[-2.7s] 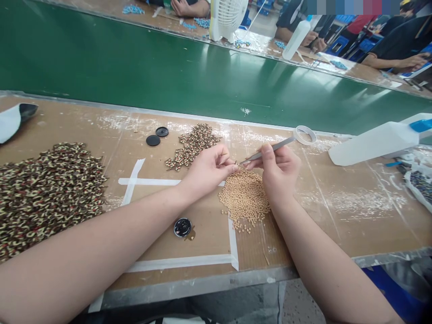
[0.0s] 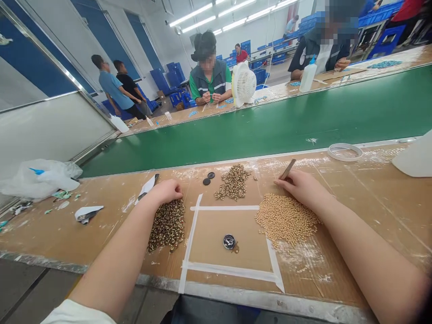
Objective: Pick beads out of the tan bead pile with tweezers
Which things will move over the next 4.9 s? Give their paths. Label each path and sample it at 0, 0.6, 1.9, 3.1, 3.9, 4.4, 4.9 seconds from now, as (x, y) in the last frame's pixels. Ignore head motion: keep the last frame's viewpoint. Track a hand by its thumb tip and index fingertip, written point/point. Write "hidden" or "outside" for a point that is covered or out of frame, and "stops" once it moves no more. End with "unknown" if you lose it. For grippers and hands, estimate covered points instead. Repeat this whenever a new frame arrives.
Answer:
metal tweezers: (287, 172) (285, 170) (284, 174) (285, 183) (284, 183) (283, 181) (276, 184)
left hand: (181, 197)/(178, 198) (258, 196)/(256, 198) (259, 189)/(262, 197) (259, 186)/(258, 197) (260, 187)/(259, 197) (262, 189)/(262, 199) (258, 186)/(262, 181)
right hand: (277, 181)/(279, 184) (272, 179)/(274, 183) (267, 185)/(269, 189) (263, 188)/(265, 189) (263, 189)/(265, 191) (264, 187)/(266, 196) (258, 194)/(261, 206)

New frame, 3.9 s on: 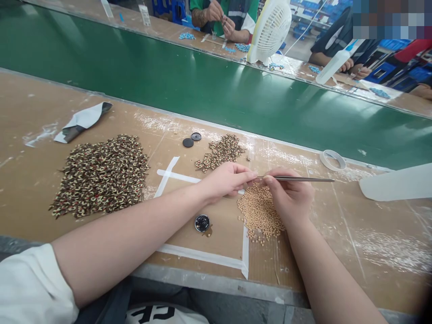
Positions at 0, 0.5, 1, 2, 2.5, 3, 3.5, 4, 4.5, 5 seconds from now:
metal tweezers: (297, 179) (299, 177) (293, 179) (220, 208) (279, 180) (297, 167) (290, 165) stops
left hand: (262, 174)/(255, 185) (265, 177)/(257, 188) (259, 171)/(263, 167) (260, 177)/(262, 173) (260, 179)/(263, 175) (261, 178)/(257, 173) (258, 177)/(254, 171) stops
right hand: (265, 177)/(265, 180) (269, 176)/(266, 186) (262, 184)/(259, 198) (201, 220)/(205, 230) (263, 181)/(256, 196) (286, 162)/(279, 175) (279, 160)/(273, 172) (275, 160)/(271, 174) stops

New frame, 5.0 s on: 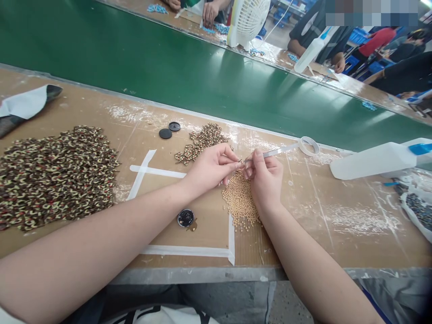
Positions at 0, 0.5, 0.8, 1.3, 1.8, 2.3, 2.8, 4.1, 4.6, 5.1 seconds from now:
metal tweezers: (271, 153) (272, 153) (274, 152) (284, 145) (267, 149) (259, 151) (265, 150) (276, 158) stops
left hand: (243, 166)/(234, 163) (244, 166)/(235, 163) (244, 166)/(238, 162) (226, 165)/(226, 165) (228, 155)/(231, 151) (229, 157)/(233, 156) (234, 155)/(233, 156) (237, 153)/(235, 165) (238, 157)/(236, 167) (240, 158)/(238, 168)
right hand: (257, 149)/(251, 165) (258, 150)/(252, 165) (257, 150)/(251, 164) (266, 143)/(260, 148) (250, 154)/(248, 155) (245, 161)/(243, 162) (248, 157)/(246, 158) (253, 159)/(252, 156) stops

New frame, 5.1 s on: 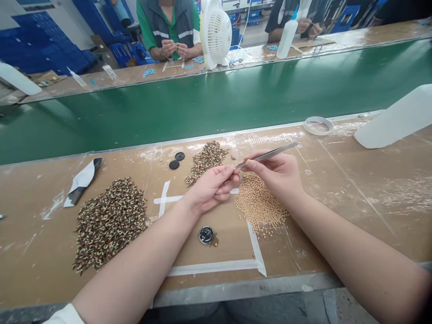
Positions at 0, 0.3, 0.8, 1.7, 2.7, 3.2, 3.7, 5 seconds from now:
metal tweezers: (267, 155) (267, 155) (269, 160) (260, 161) (251, 165) (254, 168) hidden (216, 223)
left hand: (235, 167)/(238, 176) (236, 167)/(239, 176) (236, 170)/(240, 179) (131, 190)/(128, 192) (191, 154)/(184, 161) (214, 161)/(215, 162) (217, 165)/(220, 159) (221, 160)/(225, 157)
right hand: (246, 164)/(246, 160) (246, 164)/(245, 162) (247, 171)/(244, 168) (243, 173)/(240, 174) (237, 173)/(232, 178) (237, 175)/(235, 178) unknown

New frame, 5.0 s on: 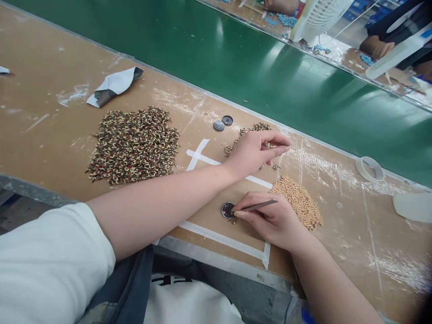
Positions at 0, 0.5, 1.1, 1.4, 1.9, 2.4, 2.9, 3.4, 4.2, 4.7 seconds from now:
metal tweezers: (257, 206) (354, 167) (343, 161) (341, 161) (337, 161) (337, 161) (339, 162) (335, 155) (311, 157) (332, 165)
small brown and cream piece: hidden (290, 153) (292, 163) (292, 164) (290, 165) (289, 164) (291, 165) hidden hidden hidden
left hand: (287, 149)/(291, 147) (293, 159)/(293, 152) (292, 166)/(285, 156) (291, 167)/(284, 157) (288, 168)/(283, 159) (287, 167)/(274, 156) (290, 167)/(272, 155) (272, 162)/(272, 163) (287, 156)/(284, 153) (296, 163)/(287, 174)
right hand: (239, 213)/(233, 218) (334, 164)/(323, 168) (326, 157)/(314, 161) (322, 156)/(312, 161) (316, 157)/(309, 161) (311, 159)/(307, 162) (312, 160)/(306, 163) (314, 156)/(305, 160) (296, 162)/(290, 172) (310, 163)/(298, 167)

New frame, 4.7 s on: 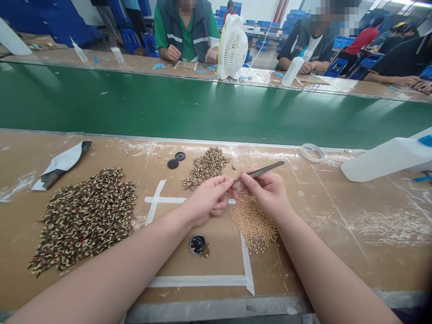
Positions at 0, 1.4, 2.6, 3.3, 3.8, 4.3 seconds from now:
metal tweezers: (260, 171) (261, 169) (216, 213) (207, 235) (265, 171) (257, 166)
left hand: (236, 179)/(236, 189) (235, 179)/(232, 194) (135, 212)/(131, 212) (154, 199)/(153, 199) (238, 193)/(236, 189) (237, 196)/(235, 194)
right hand: (243, 176)/(240, 181) (246, 173)/(242, 180) (207, 231)/(216, 242) (198, 258)/(203, 259) (251, 176)/(245, 189) (246, 170)/(244, 183)

